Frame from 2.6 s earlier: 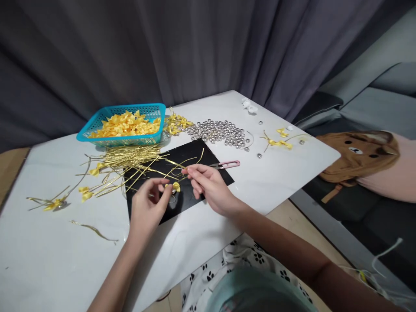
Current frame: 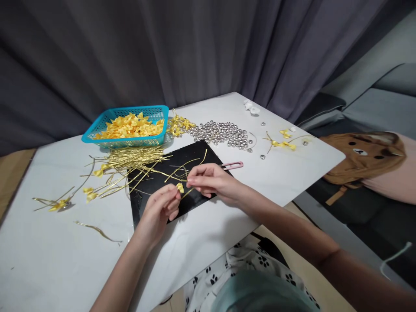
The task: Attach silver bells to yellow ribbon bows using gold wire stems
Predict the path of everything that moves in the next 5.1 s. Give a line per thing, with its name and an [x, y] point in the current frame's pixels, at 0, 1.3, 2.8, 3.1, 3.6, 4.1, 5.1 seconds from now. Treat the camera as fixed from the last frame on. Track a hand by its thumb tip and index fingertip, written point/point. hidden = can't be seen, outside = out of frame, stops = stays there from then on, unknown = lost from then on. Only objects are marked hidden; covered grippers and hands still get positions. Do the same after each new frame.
yellow ribbon bow with silver bell: [179, 188] [177, 189] [176, 189] [176, 190] [176, 192] [178, 194] [181, 200]
left hand: [180, 189]/[178, 200] [182, 192]/[179, 204] [172, 186]/[173, 179] [176, 193]/[170, 187] [177, 187]/[174, 190] [181, 187]/[179, 189] [186, 196]/[181, 193]
right hand: [188, 181]/[189, 187] [183, 189]/[188, 192] [182, 185]/[185, 188] [188, 198]/[191, 199] [179, 190]/[184, 192] [180, 187]/[183, 190] [182, 194]/[185, 195]

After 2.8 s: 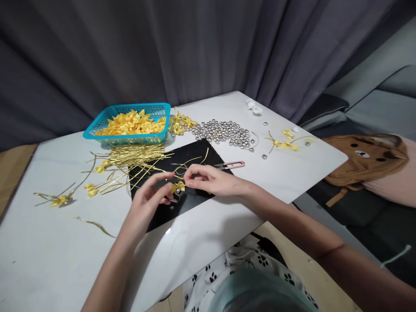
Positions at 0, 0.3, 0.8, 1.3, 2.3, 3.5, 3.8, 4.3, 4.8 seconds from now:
yellow ribbon bow with silver bell: [178, 187] [177, 188] [177, 190] [180, 192] [182, 198] [181, 201] [187, 207] [158, 180] [154, 176]
thin gold cord: hidden [187, 198] hidden hidden hidden hidden hidden [172, 177] [180, 188]
left hand: [174, 183]/[175, 177] [177, 191]/[172, 186] [178, 185]/[175, 188] [183, 185]/[180, 187] [188, 194]/[182, 191] [185, 198]/[179, 195] [188, 204]/[180, 200] [156, 181]/[136, 186] [150, 175]/[129, 187]
right hand: [184, 183]/[187, 186] [189, 196]/[192, 197] [180, 188]/[185, 191] [181, 185]/[184, 188] [184, 192]/[186, 193] [185, 197]/[183, 199] [172, 170]/[169, 171] [164, 177]/[158, 202] [198, 196]/[199, 207]

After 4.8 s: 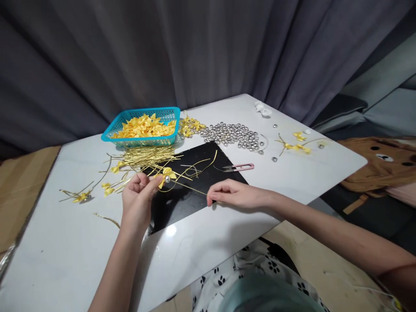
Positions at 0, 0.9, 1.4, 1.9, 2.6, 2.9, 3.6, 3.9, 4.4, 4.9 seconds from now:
yellow ribbon bow with silver bell: [167, 177] [197, 195] [172, 180] [166, 176] [162, 174] [161, 174] [182, 185] [179, 183] [182, 188] [184, 192]
thin gold cord: [191, 188] [197, 164] [202, 187] [183, 196] [183, 195] [183, 194] [203, 194] [194, 198] [187, 203] [191, 206]
thin silver needle: hidden hidden hidden hidden hidden [229, 255] [218, 233] [213, 225] [206, 212] hidden
left hand: [163, 176]/[144, 186] [197, 193]/[179, 198] [170, 181]/[156, 188] [158, 175]/[155, 176] unknown
right hand: [209, 197]/[209, 207] [199, 136]/[200, 147] [231, 191]/[235, 203] [234, 234]/[207, 221] [236, 252]/[234, 256] [231, 248]/[234, 256] [221, 168]/[224, 183] [192, 250]/[213, 258] [210, 219]/[228, 234] [198, 200]/[211, 209]

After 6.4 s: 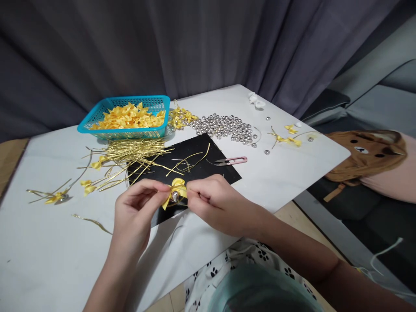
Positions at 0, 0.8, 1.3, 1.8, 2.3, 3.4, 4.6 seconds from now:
yellow ribbon bow with silver bell: [176, 192] [176, 192] [173, 193] [177, 190] [174, 189] [169, 191] [168, 184]
left hand: [169, 191]/[164, 190] [169, 190]/[163, 190] [168, 191]/[161, 189] [169, 188]/[169, 189] [167, 185]/[163, 187] [164, 189]/[160, 187] [163, 182]/[159, 179]
right hand: [188, 200]/[207, 210] [186, 191]/[205, 196] [182, 192]/[203, 199] [186, 189]/[203, 195] [182, 191]/[200, 193] [179, 194]/[184, 204] [190, 184]/[178, 175]

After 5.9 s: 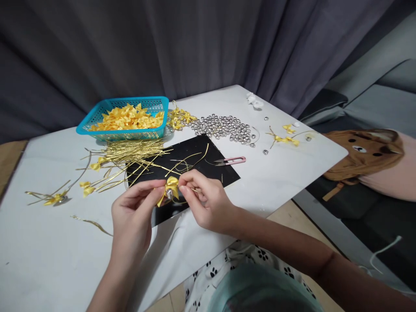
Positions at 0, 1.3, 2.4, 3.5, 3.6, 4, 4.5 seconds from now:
yellow ribbon bow with silver bell: [170, 189] [167, 192] [170, 195] [173, 190] [175, 190] [175, 193] [176, 196]
thin gold cord: hidden [175, 207] hidden [189, 202] stops
left hand: [164, 185]/[161, 183] [164, 191]/[158, 187] [169, 193]/[165, 187] [166, 186]/[157, 187] [170, 188]/[160, 188] [176, 189]/[164, 189] [175, 190]/[168, 190]
right hand: [182, 190]/[182, 193] [175, 190]/[175, 192] [180, 189]/[171, 195] [197, 178]/[185, 186] [195, 175]/[181, 184] [180, 188]/[181, 188] [179, 190]/[182, 191]

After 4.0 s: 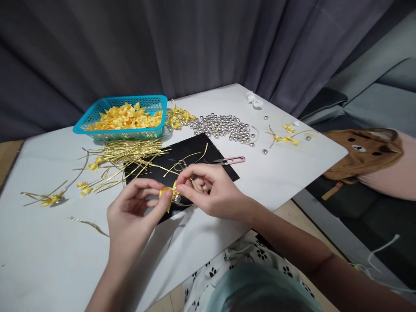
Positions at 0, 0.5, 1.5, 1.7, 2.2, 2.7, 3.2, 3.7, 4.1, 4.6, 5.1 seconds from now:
yellow ribbon bow with silver bell: [173, 194] [174, 197] [177, 198] [177, 198] [176, 200] [174, 200] [161, 185] [161, 191] [165, 193] stops
thin gold cord: [184, 205] [187, 203] hidden hidden hidden hidden [211, 177] [175, 207] [172, 209] stops
thin silver needle: hidden hidden hidden hidden hidden hidden [312, 82] [224, 148] [171, 189] stops
left hand: [173, 189]/[161, 190] [173, 191]/[166, 191] [173, 192]/[171, 190] [173, 192]/[173, 189] [174, 193]/[171, 190] [177, 193]/[169, 189] [157, 183]/[149, 180] [156, 185]/[147, 181] [164, 191]/[154, 186] [163, 189]/[153, 188] [163, 190]/[151, 191]
right hand: [177, 189]/[179, 189] [177, 191]/[180, 192] [186, 194]/[187, 195] [185, 193]/[188, 197] [185, 194]/[186, 198] [179, 194]/[180, 195] [279, 127]/[262, 122] [194, 200]/[196, 204] [182, 193]/[182, 200] [184, 196]/[184, 202] [179, 197]/[181, 199]

